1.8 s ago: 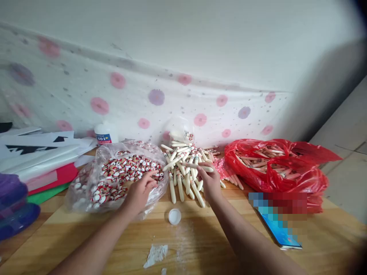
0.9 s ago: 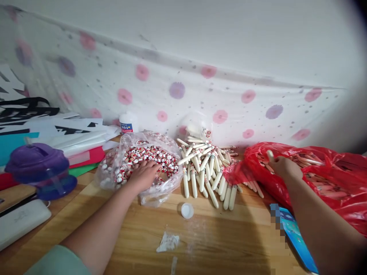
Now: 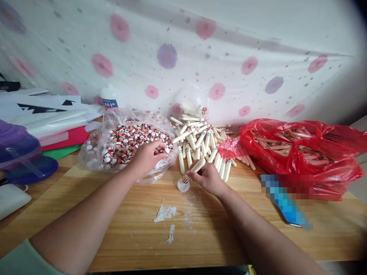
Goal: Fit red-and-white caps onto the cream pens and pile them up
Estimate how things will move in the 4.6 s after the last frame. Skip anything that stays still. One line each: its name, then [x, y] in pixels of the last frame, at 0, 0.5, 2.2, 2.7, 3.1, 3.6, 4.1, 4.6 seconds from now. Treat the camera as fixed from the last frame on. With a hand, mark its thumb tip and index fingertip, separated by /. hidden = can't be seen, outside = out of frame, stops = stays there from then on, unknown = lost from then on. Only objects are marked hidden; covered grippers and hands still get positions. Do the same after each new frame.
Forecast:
cream pen: [195, 169] [212, 160] hidden hidden hidden hidden hidden hidden
red-and-white cap: [167, 150] [179, 166] hidden hidden hidden hidden hidden hidden
cream pen: hidden hidden hidden [221, 168] [218, 157] [193, 170] [214, 161] [212, 169]
red-and-white cap: hidden hidden hidden [160, 149] [171, 157] [173, 157] [182, 169] [182, 170]
left hand: [167, 154]/[166, 151] [183, 171]/[180, 166] [140, 152]/[144, 151] [160, 150]/[161, 149] [171, 158]/[173, 157] [173, 161]/[173, 159] [182, 173]/[180, 171] [182, 174]/[180, 174]
right hand: [189, 172]/[191, 175] [209, 157]/[207, 159] [270, 140]/[268, 142] [218, 152]/[211, 149] [206, 160]/[201, 159] [183, 178]/[185, 179] [204, 161]/[203, 162] [195, 170]/[196, 168]

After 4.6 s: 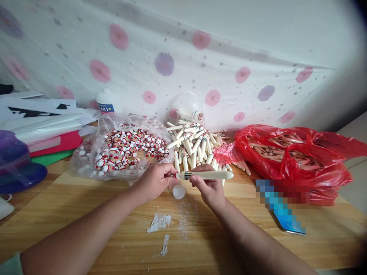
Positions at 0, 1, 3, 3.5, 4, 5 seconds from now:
red-and-white cap: hidden hidden hidden [151, 147] [154, 149] [165, 157]
left hand: [178, 180]/[176, 181] [174, 173]/[175, 172] [144, 154]/[145, 154] [153, 149]/[151, 146] [157, 150]/[155, 150] [166, 161]/[166, 159]
right hand: [191, 177]/[192, 175] [206, 169]/[201, 167] unknown

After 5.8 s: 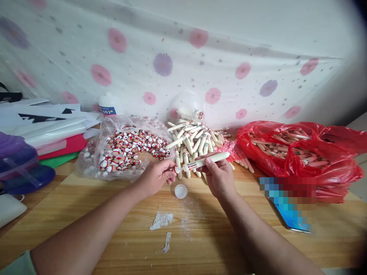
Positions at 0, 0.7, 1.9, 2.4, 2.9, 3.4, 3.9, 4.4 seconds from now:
cream pen: hidden hidden hidden hidden hidden [201, 169] [194, 175] [190, 176]
red-and-white cap: hidden hidden hidden hidden hidden [164, 155] [174, 168] [173, 166]
left hand: [176, 172]/[175, 175] [173, 174]/[175, 178] [144, 150]/[141, 154] [143, 159]/[152, 151] [147, 159]/[150, 158] [163, 158]/[164, 158] [174, 169]/[175, 168] [172, 169]/[172, 172]
right hand: [206, 159]/[204, 159] [200, 169]/[202, 165] [261, 140]/[263, 141] unknown

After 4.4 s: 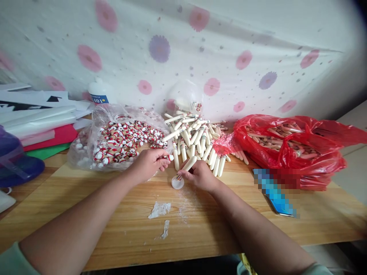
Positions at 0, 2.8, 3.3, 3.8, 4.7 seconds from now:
red-and-white cap: hidden hidden hidden [148, 141] [163, 152]
left hand: [170, 161]/[169, 164] [142, 150]/[141, 149] [149, 156]/[153, 158] [150, 143]/[148, 145] [165, 156]/[166, 153]

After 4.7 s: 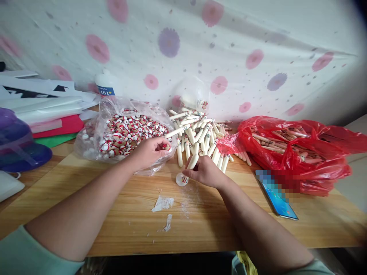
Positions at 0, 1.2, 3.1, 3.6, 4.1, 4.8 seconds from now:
cream pen: [191, 166] [211, 154] hidden hidden hidden hidden
red-and-white cap: [168, 147] [180, 160] hidden hidden hidden hidden
red-and-white cap: hidden hidden hidden hidden [150, 134] [167, 142]
left hand: [170, 151]/[170, 148] [185, 159]/[175, 160] [137, 149]/[142, 151] [141, 129]/[140, 137] [149, 133]/[149, 134] [168, 146]/[167, 144]
right hand: [183, 171]/[189, 174] [205, 150]/[204, 153] unknown

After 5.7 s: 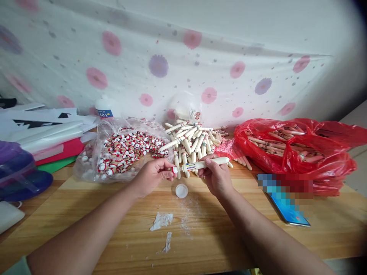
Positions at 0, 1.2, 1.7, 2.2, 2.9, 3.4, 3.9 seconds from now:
cream pen: [206, 163] [193, 124] hidden hidden hidden hidden hidden
red-and-white cap: [175, 170] [205, 120] hidden hidden hidden hidden hidden
cream pen: hidden hidden hidden hidden [190, 177] [203, 165] [202, 168]
red-and-white cap: hidden hidden hidden [158, 155] [167, 165] [173, 174] [178, 180]
left hand: [178, 173]/[175, 172] [143, 157]/[145, 157] [138, 165]/[142, 165] [158, 157]/[156, 160] [169, 169]/[168, 170] [175, 177]/[170, 182] [180, 184]/[171, 190]
right hand: [205, 159]/[202, 162] [208, 127]/[205, 117] unknown

